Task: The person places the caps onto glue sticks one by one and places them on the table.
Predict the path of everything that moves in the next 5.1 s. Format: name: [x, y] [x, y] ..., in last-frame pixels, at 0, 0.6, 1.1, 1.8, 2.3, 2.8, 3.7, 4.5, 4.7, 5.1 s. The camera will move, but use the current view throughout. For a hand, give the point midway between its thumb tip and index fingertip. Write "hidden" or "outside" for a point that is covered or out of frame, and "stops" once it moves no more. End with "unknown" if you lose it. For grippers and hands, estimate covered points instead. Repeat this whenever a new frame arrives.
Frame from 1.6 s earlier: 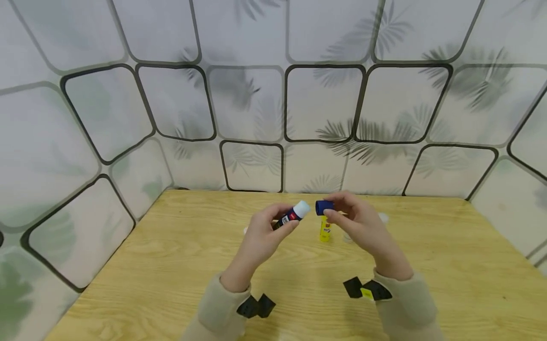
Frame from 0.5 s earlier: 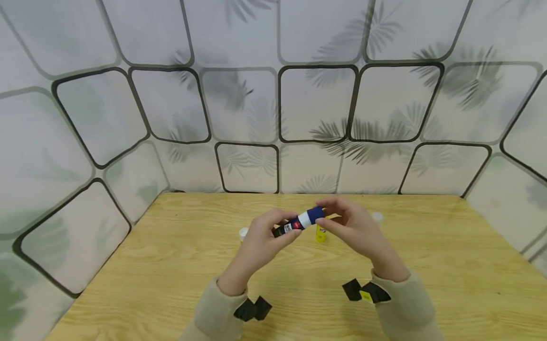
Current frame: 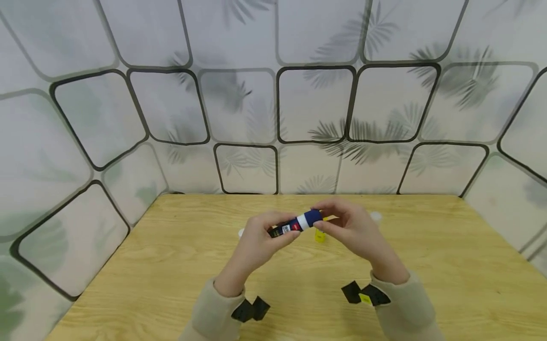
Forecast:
dark blue glue stick: [289, 228] [286, 233] [285, 234] [287, 227] [297, 213] [297, 214] [292, 215] [293, 211] [293, 212] [293, 219]
dark blue cap: [314, 217] [309, 222] [309, 223] [311, 219] [325, 205] [325, 206] [313, 197] [309, 193] [306, 196] [300, 206]
left hand: [299, 225] [299, 229] [300, 230] [298, 224] [285, 218] [284, 218] [286, 225] [281, 219] [276, 217] [275, 217]
right hand: [313, 217] [309, 222] [308, 224] [313, 215] [326, 203] [326, 203] [315, 192] [306, 191] [303, 194] [297, 205]

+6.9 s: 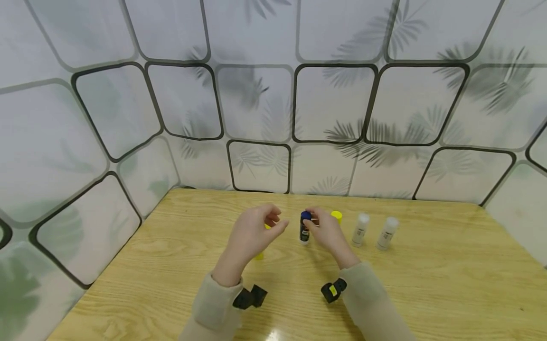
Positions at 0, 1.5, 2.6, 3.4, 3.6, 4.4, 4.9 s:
large yellow glue stick: [259, 256] [257, 244] [240, 202] [209, 187] [207, 189] [206, 190] [215, 191]
left hand: [285, 218] [261, 242] [245, 201] [198, 177] [195, 177] [194, 178] [209, 179]
right hand: [304, 214] [314, 201] [314, 198] [277, 217] [271, 221] [265, 231] [263, 232]

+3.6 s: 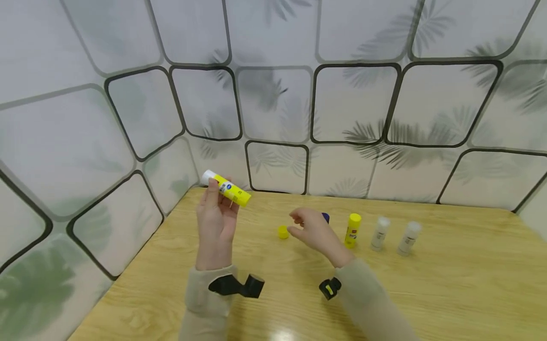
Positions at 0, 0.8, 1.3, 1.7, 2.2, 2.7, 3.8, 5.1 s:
large yellow glue stick: [227, 189] [226, 190] [235, 191] [256, 196] [280, 205] [298, 208] [306, 217] [310, 221]
yellow cap: [283, 232] [282, 231] [280, 231] [300, 212] [334, 210] [344, 206] [346, 211] [347, 215]
left hand: [216, 177] [215, 178] [229, 179] [255, 183] [284, 196] [298, 207] [310, 216] [315, 220]
right hand: [288, 222] [281, 231] [280, 233] [295, 214] [331, 212] [344, 206] [346, 210] [347, 212]

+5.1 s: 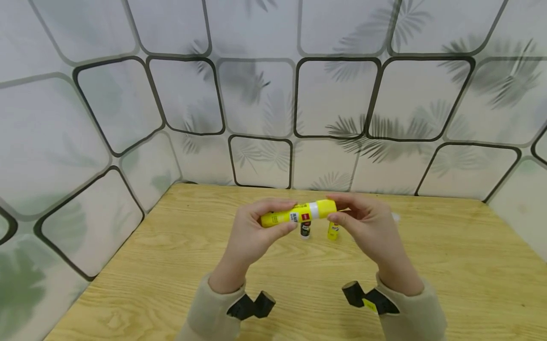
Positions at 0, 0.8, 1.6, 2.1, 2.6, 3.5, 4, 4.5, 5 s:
large yellow glue stick: [291, 215] [293, 216] [295, 216] [293, 214] [294, 213] [295, 215] [303, 219] [307, 233] [293, 223]
yellow cap: [327, 208] [329, 208] [328, 209] [326, 208] [329, 207] [329, 206] [327, 205] [318, 209] [298, 203]
left hand: [296, 214] [299, 214] [300, 213] [300, 212] [301, 212] [302, 213] [310, 222] [314, 228] [298, 218]
right hand: [327, 206] [328, 206] [328, 209] [326, 207] [328, 202] [330, 206] [327, 203] [315, 205] [317, 204]

